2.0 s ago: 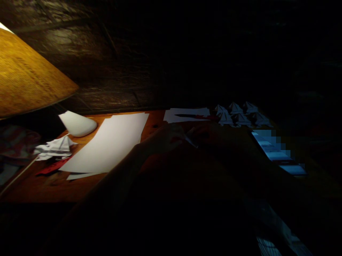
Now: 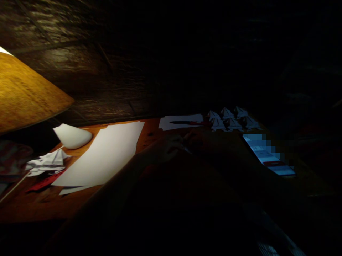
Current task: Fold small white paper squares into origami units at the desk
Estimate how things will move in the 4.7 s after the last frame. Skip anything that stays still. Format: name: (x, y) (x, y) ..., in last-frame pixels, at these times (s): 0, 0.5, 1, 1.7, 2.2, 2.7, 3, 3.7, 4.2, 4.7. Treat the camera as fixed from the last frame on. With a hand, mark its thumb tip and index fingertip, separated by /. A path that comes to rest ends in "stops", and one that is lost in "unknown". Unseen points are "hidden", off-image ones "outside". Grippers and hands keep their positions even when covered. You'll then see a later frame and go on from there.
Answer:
left hand: (177, 151)/(187, 151) (178, 152)/(185, 149) (183, 150)/(183, 149) (183, 153)/(191, 147) (183, 155)/(192, 148) (183, 154)/(190, 147) (183, 154)/(191, 147) (182, 154)/(191, 146) (182, 153)/(189, 143) (186, 157)/(196, 145)
right hand: (191, 148)/(186, 148) (193, 148)/(185, 143) (190, 142)/(186, 139) (192, 143)/(190, 140) (194, 139)/(190, 131) (198, 140)/(193, 142) stops

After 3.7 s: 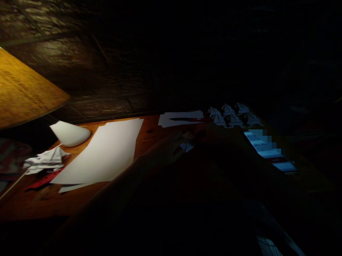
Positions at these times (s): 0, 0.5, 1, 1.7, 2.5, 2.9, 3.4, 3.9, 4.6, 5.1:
small folded white origami paper: (187, 144) (187, 143) (188, 145) (193, 149) (195, 152) stops
left hand: (182, 151)/(191, 143) (182, 150)/(189, 140) (186, 154)/(196, 142) (191, 163)/(197, 150) (191, 168)/(200, 151) (191, 168)/(199, 151) (191, 167)/(200, 150) (191, 160)/(197, 153) (191, 158)/(196, 156) (190, 159)/(197, 156)
right hand: (197, 140)/(196, 141) (196, 140)/(195, 141) (197, 138)/(194, 140) (193, 137)/(191, 137) (194, 137)/(191, 137) (194, 139)/(190, 137) (194, 137)/(193, 138) stops

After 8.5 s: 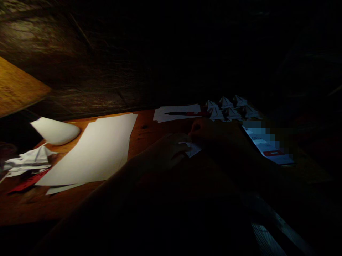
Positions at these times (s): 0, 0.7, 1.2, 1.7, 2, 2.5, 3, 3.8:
small folded white origami paper: (192, 149) (194, 148) (195, 148) (193, 150) (193, 148) (185, 144) (189, 142) (194, 140)
left hand: (183, 155)/(192, 152) (183, 155)/(194, 151) (183, 154)/(193, 150) (184, 155)/(193, 151) (188, 162)/(198, 149) (189, 161)/(193, 152) (187, 157)/(191, 148) (180, 137)/(182, 135)
right hand: (190, 135)/(191, 135) (191, 132)/(191, 132) (192, 131)/(192, 128) (190, 131)/(190, 131) (191, 131)/(189, 133) (193, 143)/(187, 137) (196, 145)/(187, 143) (197, 145)/(196, 145)

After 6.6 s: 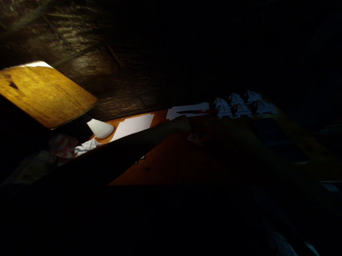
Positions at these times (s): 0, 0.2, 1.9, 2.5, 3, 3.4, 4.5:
left hand: (190, 132)/(188, 130) (187, 131)/(187, 129) (200, 135)/(199, 125) (195, 141)/(197, 135) (194, 140)/(196, 136) (191, 142)/(196, 135) (196, 139)/(201, 135)
right hand: (202, 140)/(197, 138) (201, 140)/(197, 139) (244, 96)/(243, 102) (206, 124)/(202, 124) (202, 130)/(195, 132) stops

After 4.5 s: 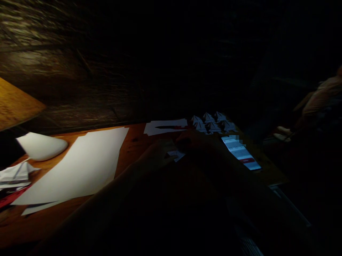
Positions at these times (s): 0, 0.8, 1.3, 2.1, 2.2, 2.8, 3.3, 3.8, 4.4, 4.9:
left hand: (176, 156)/(180, 152) (175, 157)/(177, 153) (175, 157)/(177, 153) (174, 157)/(177, 153) (174, 157)/(176, 153) (176, 159)/(177, 152) (176, 159)/(177, 151) (177, 163)/(180, 153) stops
right hand: (182, 146)/(175, 146) (181, 145)/(176, 146) (180, 144)/(174, 143) (181, 145)/(176, 144) (180, 145)/(175, 144) (184, 151)/(176, 144) (184, 146)/(181, 144) (183, 141)/(180, 143) (184, 145)/(183, 145) (181, 143)/(183, 145)

